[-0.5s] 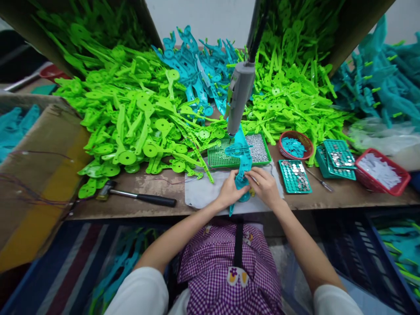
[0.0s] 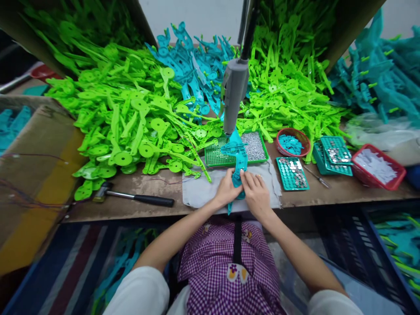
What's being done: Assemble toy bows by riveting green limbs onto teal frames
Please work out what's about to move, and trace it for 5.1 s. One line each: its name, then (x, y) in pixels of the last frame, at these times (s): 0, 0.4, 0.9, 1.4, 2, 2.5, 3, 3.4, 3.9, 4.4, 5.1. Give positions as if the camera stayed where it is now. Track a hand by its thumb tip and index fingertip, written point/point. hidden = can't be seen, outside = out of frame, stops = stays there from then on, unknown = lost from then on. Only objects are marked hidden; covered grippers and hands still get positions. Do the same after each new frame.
teal plastic bow frame: (238, 151) (254, 155) (244, 152) (252, 151) (251, 156) (304, 165) (248, 184) (225, 192) (224, 187) stops
thin red and blue wire: hidden hidden (267, 185) (268, 215) (231, 231) (237, 224) (243, 256) (201, 225) (211, 217) (237, 207) (192, 225)
left hand: (246, 184)/(240, 172) (254, 202)/(249, 180) (249, 202)/(243, 180) (256, 199)/(249, 178) (259, 206)/(250, 184) (248, 218)/(262, 206) (217, 256)/(223, 257) (191, 231)/(194, 231) (203, 196)/(207, 187) (240, 235)/(237, 228) (173, 211)/(172, 211)
right hand: (246, 186)/(239, 173) (253, 186)/(243, 181) (272, 189)/(274, 192) (275, 225)/(277, 203) (234, 263)/(221, 245) (292, 187)/(289, 182) unknown

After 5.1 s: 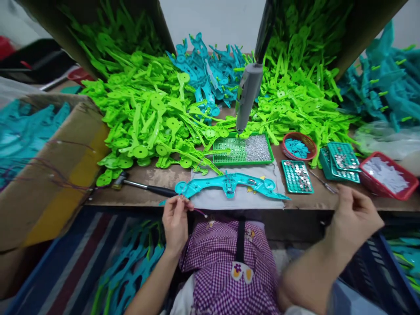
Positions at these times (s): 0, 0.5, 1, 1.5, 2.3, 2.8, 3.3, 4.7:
thin red and blue wire: (199, 211) (234, 235) (214, 221) (228, 220) (228, 208) (233, 187) (235, 189) (229, 189)
left hand: (182, 198)/(181, 198) (203, 222)/(203, 227) (212, 219)/(213, 224) (228, 228)/(228, 215) (220, 210)/(221, 211) (220, 189)/(215, 189) (225, 188)/(225, 189) (227, 191)/(230, 187)

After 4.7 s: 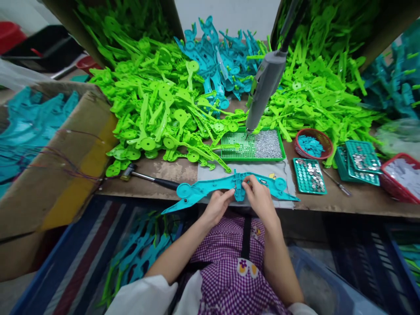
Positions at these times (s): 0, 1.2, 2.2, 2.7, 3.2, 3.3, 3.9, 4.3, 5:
thin red and blue wire: (238, 186) (238, 181) (235, 182) (236, 180) (210, 176) (203, 175) (206, 177) (212, 175) (202, 172)
left hand: (237, 188)/(240, 185) (228, 182)/(228, 184) (223, 181)/(223, 183) (228, 180)/(228, 180) (184, 171)/(184, 169) (163, 166)/(162, 165) (155, 172)/(153, 172) (160, 169)/(157, 168) (143, 156)/(144, 155)
right hand: (244, 183)/(242, 185) (244, 184)/(244, 181) (249, 189)/(240, 188) (248, 190)/(240, 189) (248, 191)/(244, 183) (247, 190)/(244, 182) (246, 211)/(251, 210) (264, 169)/(267, 171) (256, 173)/(259, 175)

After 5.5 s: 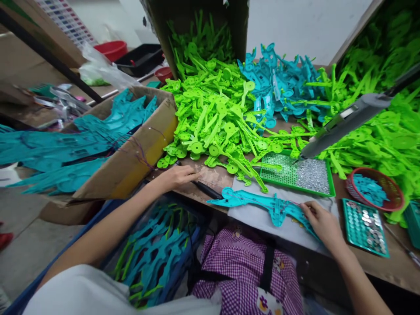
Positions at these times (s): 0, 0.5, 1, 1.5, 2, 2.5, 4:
teal plastic bow frame: (277, 209) (278, 212) (276, 214) (279, 212) (282, 212) (286, 216) (294, 218)
thin red and blue wire: (243, 192) (247, 197) (245, 214) (248, 222) (248, 231) (250, 238) (256, 244)
green plastic bow limb: (255, 176) (255, 176) (250, 172) (248, 151) (223, 197) (232, 197) (234, 198)
left hand: (191, 176)/(202, 177) (203, 191)/(208, 187) (224, 211)/(227, 207) (227, 210)/(229, 207) (225, 213)/(229, 208) (227, 217)/(231, 213) (237, 225)/(241, 223)
right hand: (302, 207)/(302, 209) (288, 203)/(282, 195) (231, 168)/(232, 170) (244, 136)/(246, 140) (232, 208)/(233, 211) (237, 213)/(232, 201) (242, 216)/(234, 203)

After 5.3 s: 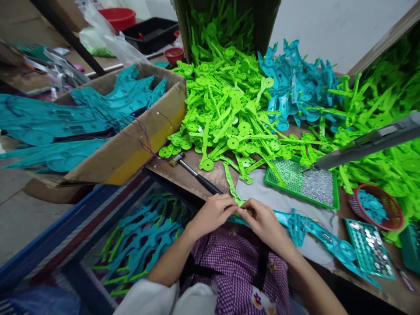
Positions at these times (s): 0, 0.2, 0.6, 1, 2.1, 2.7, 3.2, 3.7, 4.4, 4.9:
thin red and blue wire: (238, 208) (235, 193) (234, 186) (232, 187) (228, 181) (232, 193) (233, 192) (233, 194) (234, 195) (239, 196)
green plastic bow limb: (234, 189) (235, 197) (235, 197) (234, 197) (226, 181) (232, 197) stops
left hand: (239, 209)/(239, 212) (230, 196)/(235, 186) (227, 177)/(233, 176) (224, 178)/(231, 171) (225, 177)/(228, 175) stops
right hand: (238, 209)/(239, 210) (240, 197)/(241, 202) (232, 176)/(233, 179) (228, 174)/(230, 177) (226, 187)/(227, 189) (234, 194)/(229, 193) (234, 193)/(229, 192) (236, 195)/(232, 195) (232, 192)/(237, 196) (239, 197)/(240, 195)

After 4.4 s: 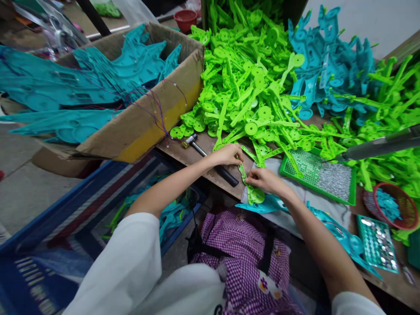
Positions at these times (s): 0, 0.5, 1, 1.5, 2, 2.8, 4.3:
thin red and blue wire: (247, 182) (252, 184) (251, 190) (256, 192) (265, 196) (271, 197) (283, 198)
green plastic bow limb: (249, 186) (250, 185) (250, 186) (252, 187) (254, 188) (252, 173) (252, 173)
left hand: (241, 163)/(243, 162) (241, 163)/(243, 163) (242, 163)/(244, 163) (239, 163)/(244, 167) (238, 162)/(243, 167) (267, 202)/(273, 202) (264, 201)/(272, 200)
right hand: (245, 179)/(251, 183) (254, 184)/(254, 183) (259, 195)/(252, 191) (268, 200)/(257, 193) (275, 207)/(265, 197) (279, 209)/(267, 201) (294, 204)/(295, 201)

